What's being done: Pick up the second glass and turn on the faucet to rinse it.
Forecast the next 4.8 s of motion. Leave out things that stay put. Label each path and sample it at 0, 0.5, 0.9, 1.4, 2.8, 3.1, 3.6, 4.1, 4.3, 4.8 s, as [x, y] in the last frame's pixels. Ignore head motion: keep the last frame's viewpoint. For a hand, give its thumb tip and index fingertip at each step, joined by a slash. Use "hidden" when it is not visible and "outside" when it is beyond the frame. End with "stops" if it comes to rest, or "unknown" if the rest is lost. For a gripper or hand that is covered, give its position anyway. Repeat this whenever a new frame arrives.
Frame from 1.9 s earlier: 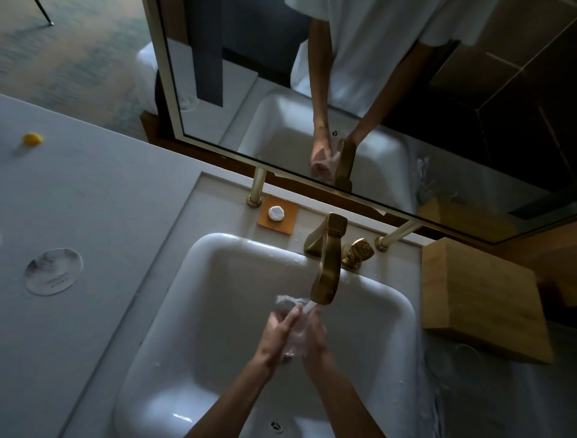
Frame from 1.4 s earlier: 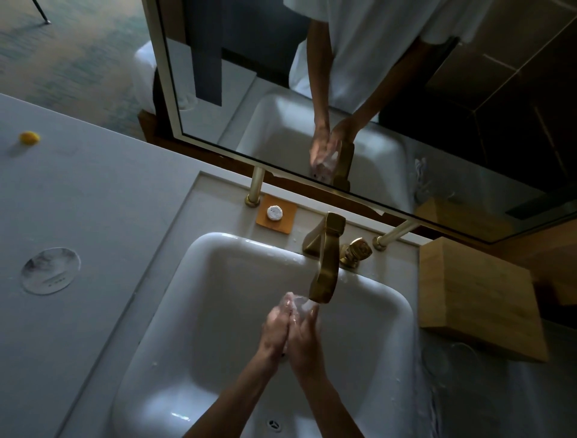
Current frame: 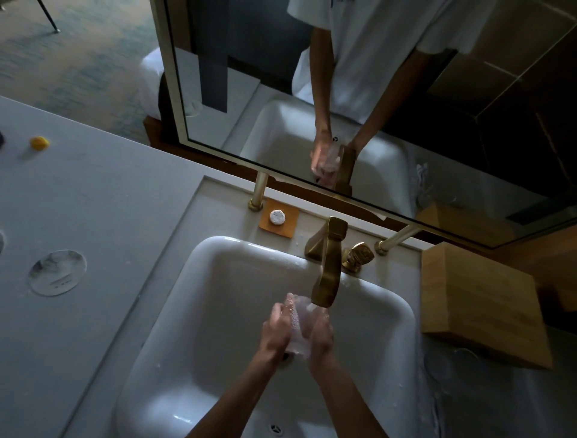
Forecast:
clear drinking glass: [300, 327] [304, 317] [300, 324] [300, 316] [299, 322] [304, 325] [299, 324] [300, 323] [300, 325] [307, 314]
left hand: [287, 293]/[297, 306] [289, 296]/[299, 309] [288, 294]/[303, 306] [280, 288]/[299, 307] [295, 297]/[310, 305] [302, 305]/[310, 306] [291, 297]/[288, 299] [292, 299]/[309, 300] [305, 301]/[308, 302] [319, 337]/[307, 296]
right hand: [323, 307]/[299, 305] [298, 316]/[301, 312] [313, 309]/[300, 307] [299, 309]/[297, 305] [311, 308]/[299, 305] [314, 308]/[298, 309] [310, 314]/[309, 305] [312, 306]/[305, 302] [312, 305]/[298, 303] [325, 308]/[311, 301]

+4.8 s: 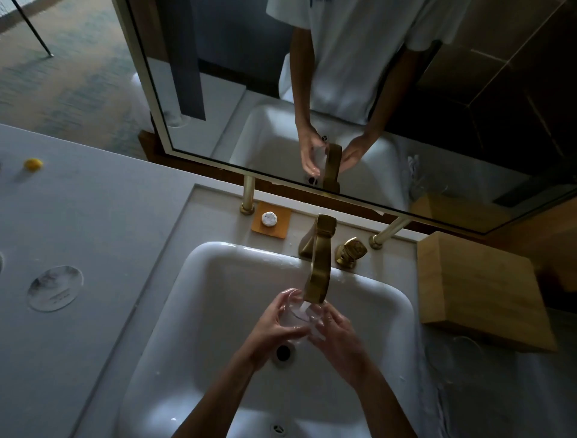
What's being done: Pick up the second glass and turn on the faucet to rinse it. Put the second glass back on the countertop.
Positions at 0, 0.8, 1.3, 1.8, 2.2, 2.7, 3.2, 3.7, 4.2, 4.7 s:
clear drinking glass: [301, 312] [299, 316] [301, 319] [296, 329] [301, 356] [298, 364] [299, 360] [293, 350] [285, 356] [275, 378]
left hand: [313, 334]/[301, 295] [313, 344]/[302, 298] [313, 343]/[303, 300] [307, 360]/[299, 309] [292, 380]/[295, 325] [292, 392]/[297, 332] [298, 401]/[298, 334] [289, 385]/[287, 322] [279, 379]/[282, 326] [280, 383]/[284, 338]
right hand: [319, 305]/[305, 299] [356, 267]/[348, 241] [355, 261]/[353, 239] [334, 331]/[324, 304] [292, 384]/[299, 343] [297, 399]/[310, 341] [291, 390]/[305, 336] [286, 385]/[300, 329] [282, 382]/[290, 339] [277, 396]/[280, 358]

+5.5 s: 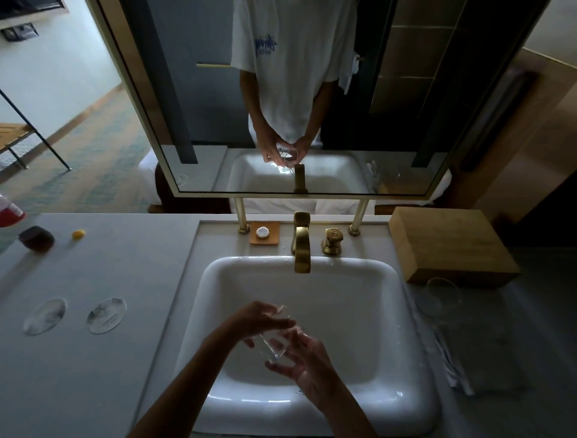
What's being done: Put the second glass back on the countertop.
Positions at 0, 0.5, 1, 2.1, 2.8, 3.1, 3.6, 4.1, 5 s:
clear drinking glass: [278, 339] [280, 351] [287, 353] [337, 350] [446, 349] [480, 340] [496, 307] [494, 299] [491, 302]
left hand: [291, 319]/[284, 313] [295, 323]/[275, 341] [300, 322]/[286, 348] [341, 320]/[338, 344] [455, 368]/[432, 333] [490, 353]/[473, 323] [498, 323]/[485, 292] [496, 312]/[469, 288] [491, 318]/[465, 295]
right hand: [283, 336]/[274, 330] [289, 335]/[285, 349] [299, 327]/[295, 351] [346, 326]/[339, 342] [454, 375]/[447, 334] [489, 368]/[480, 329] [508, 334]/[498, 300] [506, 317]/[493, 290] [505, 322]/[494, 291]

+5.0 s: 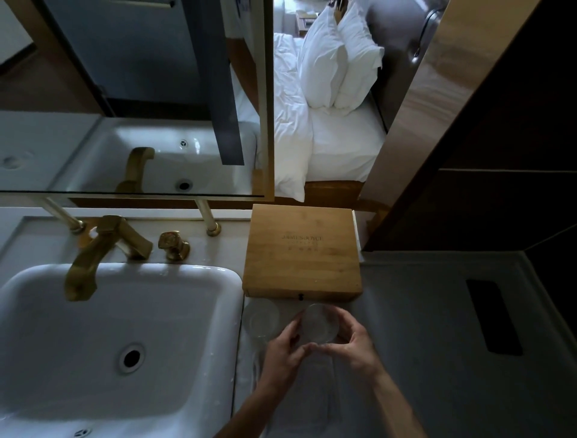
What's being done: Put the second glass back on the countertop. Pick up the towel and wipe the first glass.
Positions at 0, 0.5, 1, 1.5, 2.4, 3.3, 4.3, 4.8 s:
clear drinking glass: [261, 320] [261, 320] [261, 320] [261, 320] [261, 320] [266, 323] [232, 340] [103, 408]
left hand: [312, 346]/[300, 314] [301, 346]/[295, 324] [233, 359]/[238, 356] [170, 410]/[180, 377] outside/[104, 435] outside [85, 437]/[102, 413] outside/[98, 381]
right hand: [320, 353]/[328, 313] [330, 349]/[336, 309] [288, 363]/[290, 334] [239, 408]/[257, 360] [167, 435]/[194, 389] [236, 343]/[281, 330] [206, 362]/[239, 328] outside/[128, 385]

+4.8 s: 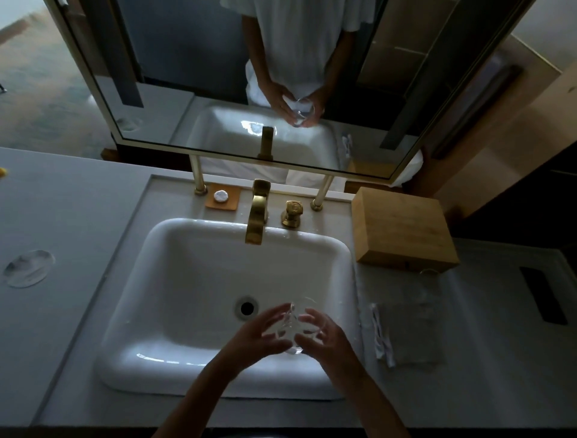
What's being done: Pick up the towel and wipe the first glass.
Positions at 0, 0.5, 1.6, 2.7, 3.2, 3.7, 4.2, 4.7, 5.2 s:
clear drinking glass: [298, 325] [267, 320] [258, 319] [234, 344] [233, 339] [239, 319] [238, 319] [246, 322] [242, 325]
small grey towel: [407, 334] [407, 334] [415, 326] [261, 329] [258, 351] [245, 325] [246, 322] [258, 338] [251, 326]
left hand: [288, 347]/[287, 306] [280, 340]/[270, 311] [273, 336]/[261, 312] [245, 311]/[255, 327] [252, 323]/[254, 319] [221, 283]/[234, 307] [225, 287]/[233, 302] [242, 301]/[242, 306] [233, 296]/[240, 310]
right hand: [293, 339]/[303, 313] [302, 343]/[294, 314] [431, 314]/[408, 328] [239, 367]/[244, 327] [225, 363]/[222, 347] [223, 346]/[221, 322] [227, 343]/[227, 329] [231, 345]/[236, 343] [227, 352]/[233, 323]

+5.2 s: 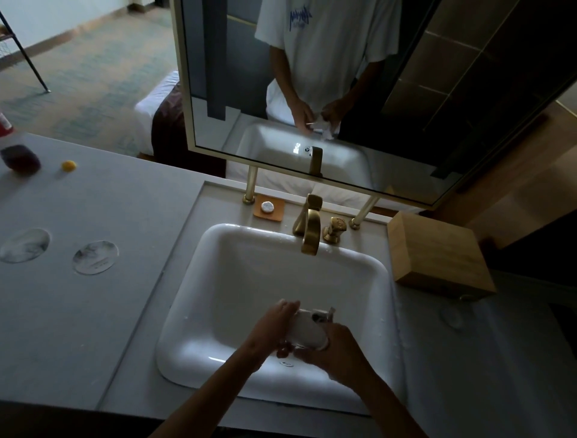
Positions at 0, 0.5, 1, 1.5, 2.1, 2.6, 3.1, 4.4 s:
clear drinking glass: [306, 329] [304, 332] [309, 337] [313, 342] [307, 344] [307, 357] [317, 322] [313, 315]
small grey towel: [311, 331] [310, 334] [315, 344] [323, 354] [316, 355] [319, 360] [336, 303] [339, 288]
left hand: [301, 300]/[301, 315] [296, 302]/[307, 321] [305, 309]/[303, 319] [305, 314]/[304, 327] [301, 318]/[301, 325] [321, 337]/[326, 332] [327, 307]/[328, 306] [313, 281]/[321, 294]
right hand: [295, 353]/[297, 327] [299, 351]/[296, 325] [301, 363]/[302, 351] [303, 364]/[303, 349] [299, 373]/[298, 357] [317, 381]/[306, 366] [332, 314]/[335, 290] [332, 289]/[341, 268]

